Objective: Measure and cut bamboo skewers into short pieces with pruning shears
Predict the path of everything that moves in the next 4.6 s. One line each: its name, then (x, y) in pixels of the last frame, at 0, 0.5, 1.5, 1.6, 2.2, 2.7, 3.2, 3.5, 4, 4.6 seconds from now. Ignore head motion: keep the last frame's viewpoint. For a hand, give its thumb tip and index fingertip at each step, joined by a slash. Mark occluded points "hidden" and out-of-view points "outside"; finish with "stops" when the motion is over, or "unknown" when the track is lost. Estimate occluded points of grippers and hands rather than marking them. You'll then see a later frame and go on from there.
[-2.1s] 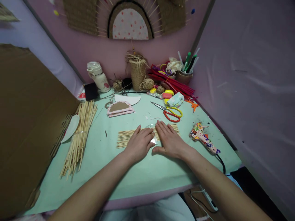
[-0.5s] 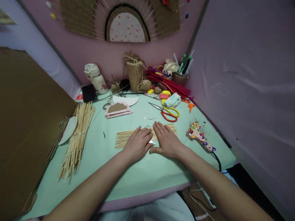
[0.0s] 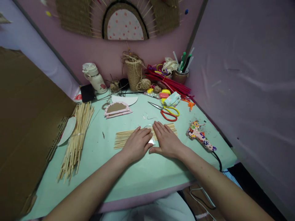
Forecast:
clear plastic protractor: (151, 134) (151, 133) (149, 133) (149, 133) (145, 133) (150, 131) (150, 131) (151, 131) (100, 132) (114, 134)
left hand: (152, 143)/(154, 137) (152, 143)/(153, 137) (153, 146)/(153, 138) (153, 146)/(153, 137) (148, 138)/(143, 136) (151, 138)/(144, 132) (151, 139)/(144, 131) (151, 138)/(146, 129) (100, 135)/(97, 127) (114, 137)/(114, 132)

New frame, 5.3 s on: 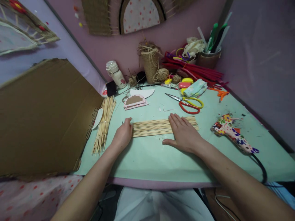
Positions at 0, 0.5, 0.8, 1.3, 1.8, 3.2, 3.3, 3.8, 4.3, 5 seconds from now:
clear plastic protractor: (131, 122) (132, 122) (132, 122) (128, 122) (131, 122) (164, 123) (164, 124) stops
left hand: (131, 126)/(131, 120) (132, 126)/(131, 120) (131, 125)/(131, 120) (127, 126)/(126, 121) (130, 125)/(130, 120) (162, 123)/(159, 121) (163, 123)/(158, 122) (169, 132)/(168, 123) stops

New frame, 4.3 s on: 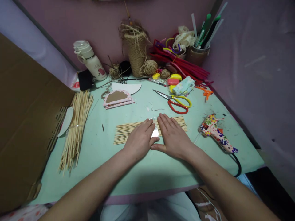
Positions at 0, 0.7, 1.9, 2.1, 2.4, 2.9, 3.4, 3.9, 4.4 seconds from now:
left hand: (157, 137)/(155, 125) (157, 137)/(155, 125) (157, 137)/(155, 124) (156, 136)/(155, 124) (156, 135)/(155, 125) (156, 136)/(155, 125) (157, 136)/(155, 125) (157, 136)/(155, 125) (154, 142)/(149, 126)

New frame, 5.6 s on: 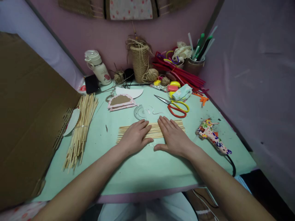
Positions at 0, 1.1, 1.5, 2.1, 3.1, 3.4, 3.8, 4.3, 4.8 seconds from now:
left hand: (152, 139)/(152, 127) (152, 138)/(151, 127) (152, 139)/(151, 126) (152, 144)/(143, 123) (153, 146)/(139, 125) (152, 145)/(139, 125) (150, 144)/(140, 124) (155, 130)/(155, 120) (145, 115)/(136, 106)

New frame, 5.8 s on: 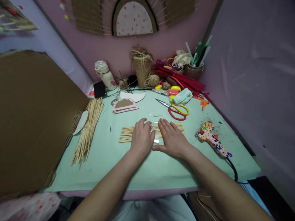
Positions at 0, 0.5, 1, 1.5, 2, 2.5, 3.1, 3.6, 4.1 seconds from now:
left hand: (153, 130)/(152, 125) (157, 137)/(157, 130) stops

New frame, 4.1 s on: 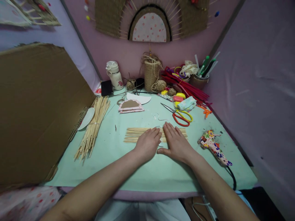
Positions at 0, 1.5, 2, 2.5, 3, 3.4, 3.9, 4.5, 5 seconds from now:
thin pen with red end: (165, 97) (165, 97) (163, 96) (159, 101) (154, 98) stops
right hand: (158, 148)/(164, 125) (175, 104)/(174, 106) (166, 101)/(168, 97) (166, 101)/(167, 102) (160, 103)/(161, 99) (187, 105)/(178, 102) (189, 93)/(189, 91) (200, 74)/(200, 74) (208, 63)/(208, 64)

